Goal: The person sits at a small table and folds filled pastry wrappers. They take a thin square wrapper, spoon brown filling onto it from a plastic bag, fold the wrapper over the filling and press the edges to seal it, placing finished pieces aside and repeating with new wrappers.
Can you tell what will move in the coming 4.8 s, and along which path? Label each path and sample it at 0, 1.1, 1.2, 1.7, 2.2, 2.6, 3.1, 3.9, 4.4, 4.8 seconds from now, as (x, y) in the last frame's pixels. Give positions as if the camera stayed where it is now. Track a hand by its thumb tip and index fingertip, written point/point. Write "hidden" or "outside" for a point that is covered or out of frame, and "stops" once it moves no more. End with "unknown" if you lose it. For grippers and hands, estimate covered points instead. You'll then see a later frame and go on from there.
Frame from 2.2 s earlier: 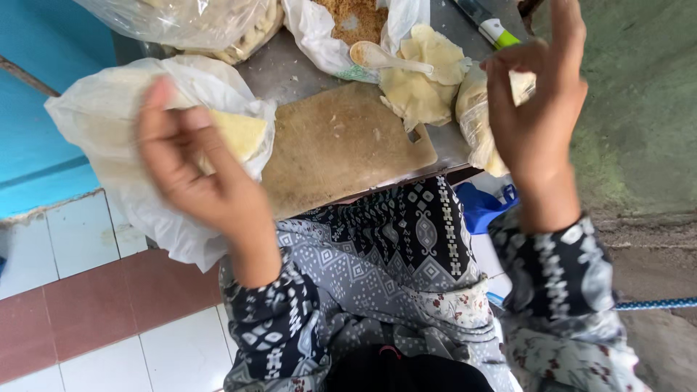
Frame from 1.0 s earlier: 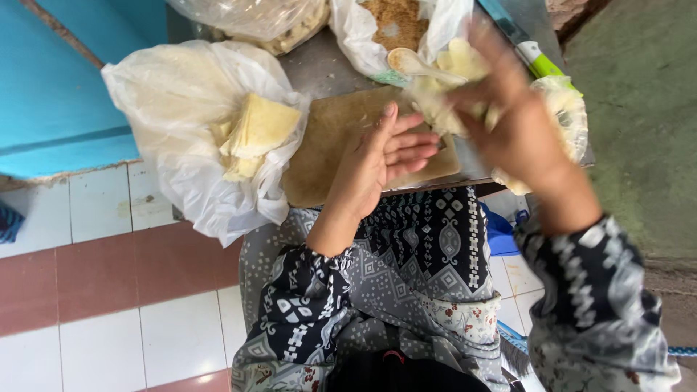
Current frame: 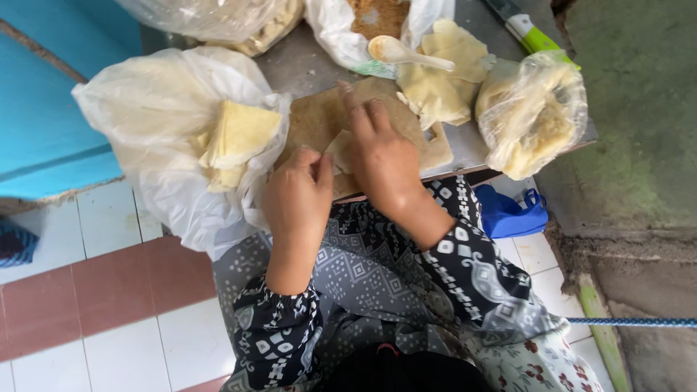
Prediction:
small thin pastry wrapper: (341, 151) (360, 153) (354, 153) stops
left hand: (328, 155)/(320, 166) (357, 145)/(355, 140) (345, 149)/(346, 148) (339, 161)/(333, 163) (315, 160)/(310, 149) (297, 154)/(291, 147) (324, 155)/(307, 154) (339, 159)/(322, 157) (334, 160)/(316, 160) (330, 159)/(311, 163)
right hand: (365, 140)/(354, 81) (377, 160)/(385, 80) (374, 151)/(382, 83) (398, 150)/(407, 87) (544, 178)/(537, 136) (545, 199)/(528, 171) (556, 189)/(536, 170) (385, 163)/(347, 129) (409, 158)/(383, 130) (522, 213)/(537, 180)

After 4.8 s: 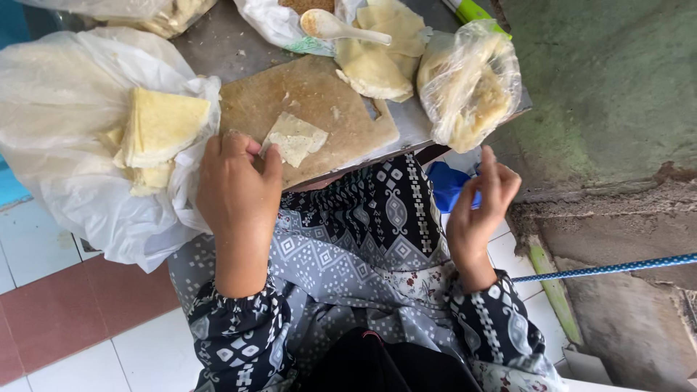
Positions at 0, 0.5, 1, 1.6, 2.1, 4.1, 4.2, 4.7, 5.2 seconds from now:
white plastic spoon: (340, 29) (340, 29) (340, 29) (340, 29) (340, 29) outside outside (337, 114) (330, 132)
left hand: (274, 147)/(253, 154) (273, 148)/(253, 156) (276, 147)/(256, 155) (278, 146)/(258, 154) (283, 146)/(265, 152) (288, 153)/(278, 156) (286, 153)/(277, 152) (282, 151)/(276, 160) (280, 151)/(278, 159)
right hand: (472, 185)/(482, 151) (482, 161)/(498, 126) (483, 171)/(468, 146) (504, 157)/(482, 136) (324, 144)/(288, 117) outside outside (376, 98)/(384, 72) (362, 122)/(369, 96)

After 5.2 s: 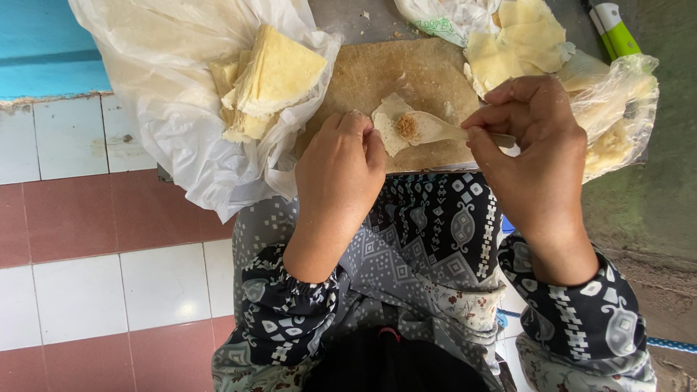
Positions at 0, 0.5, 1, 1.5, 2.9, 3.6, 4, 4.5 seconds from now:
white plastic spoon: (441, 130) (435, 137) (436, 137) (437, 139) outside stops
left hand: (372, 132)/(366, 140) (374, 131)/(368, 136) (372, 132)/(369, 136) (375, 132)/(372, 136) (385, 135)/(375, 130) (381, 137)/(382, 126) (376, 158)/(377, 142) (379, 139)/(379, 130)
right hand: (472, 128)/(496, 103) (472, 134)/(491, 109) (462, 134)/(484, 116) (460, 136)/(478, 122) (400, 122)/(419, 56) (412, 141)/(403, 99) (410, 162)/(389, 124) (402, 136)/(422, 66)

